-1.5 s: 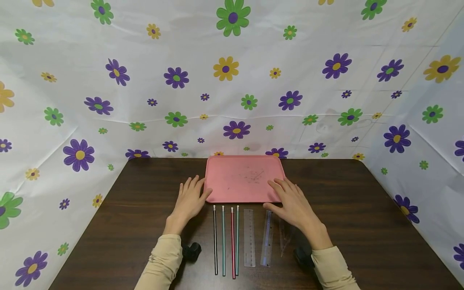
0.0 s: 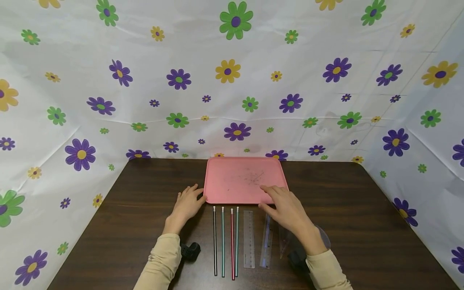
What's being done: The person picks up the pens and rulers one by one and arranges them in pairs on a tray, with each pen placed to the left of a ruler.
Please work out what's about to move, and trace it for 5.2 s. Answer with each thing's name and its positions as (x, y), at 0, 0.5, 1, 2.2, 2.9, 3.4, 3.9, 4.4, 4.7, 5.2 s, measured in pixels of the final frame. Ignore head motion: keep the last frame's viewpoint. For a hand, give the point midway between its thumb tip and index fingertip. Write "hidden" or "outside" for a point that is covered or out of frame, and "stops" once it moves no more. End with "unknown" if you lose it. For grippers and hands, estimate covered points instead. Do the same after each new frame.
right hand: (263, 197) (246, 204) (232, 214) (211, 230) (210, 233) (211, 235) stops

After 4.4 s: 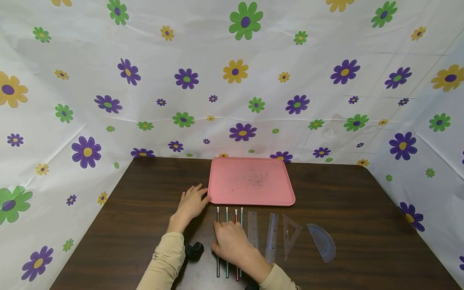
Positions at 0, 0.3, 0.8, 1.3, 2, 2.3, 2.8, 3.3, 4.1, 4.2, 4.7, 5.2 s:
black pencil with white tip: (218, 242) (218, 242) (217, 242) (217, 241) (218, 238) (220, 235) (222, 227) (223, 217) (222, 206) (223, 205) (222, 198) (221, 194)
right hand: (218, 236) (216, 237) (217, 236) (217, 234) (218, 231) (220, 227) (222, 218) (224, 206) (222, 197) (223, 196) (223, 194) (222, 190)

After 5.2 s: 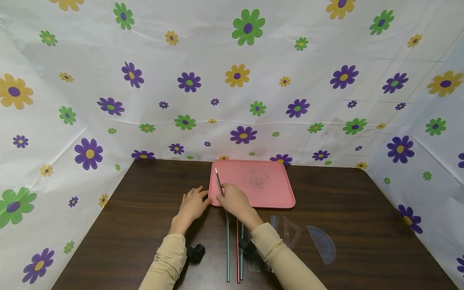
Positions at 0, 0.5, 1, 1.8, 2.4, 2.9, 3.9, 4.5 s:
black pencil with white tip: (223, 196) (221, 194) (219, 193) (218, 185) stops
right hand: (223, 192) (222, 192) (221, 192) (217, 188) (216, 186) (215, 183) (224, 202) (241, 218)

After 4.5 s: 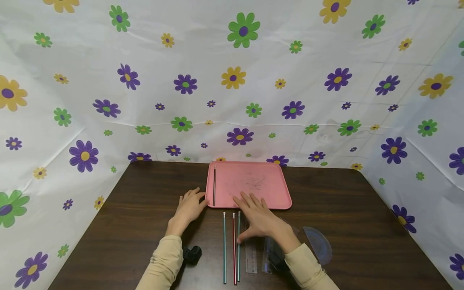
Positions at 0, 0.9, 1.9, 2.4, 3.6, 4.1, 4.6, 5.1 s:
right hand: (238, 220) (249, 235) (249, 235) (250, 234) (252, 225) (250, 220) (249, 217) (249, 212)

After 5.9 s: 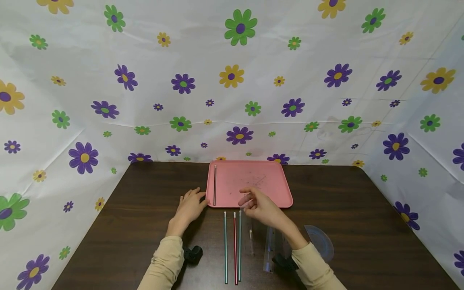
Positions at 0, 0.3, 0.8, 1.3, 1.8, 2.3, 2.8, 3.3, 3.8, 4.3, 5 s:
clear colourless straight ruler: (247, 226) (245, 222) (241, 218) (237, 211) (234, 205) (234, 200) (230, 197) (229, 193) (226, 189) stops
right hand: (245, 202) (245, 199) (239, 196) (237, 187) (234, 184) (234, 180) (231, 180) (229, 180) (229, 178) (227, 175) (227, 181)

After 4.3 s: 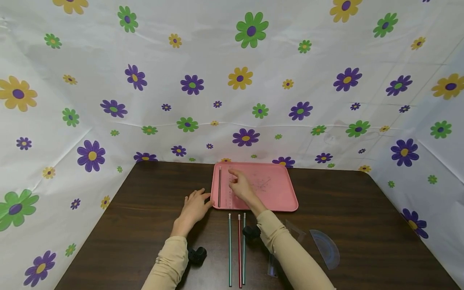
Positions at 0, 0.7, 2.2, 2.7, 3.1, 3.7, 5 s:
right hand: (232, 177) (232, 183) (228, 185) (225, 192) (225, 197) (226, 203) (227, 220)

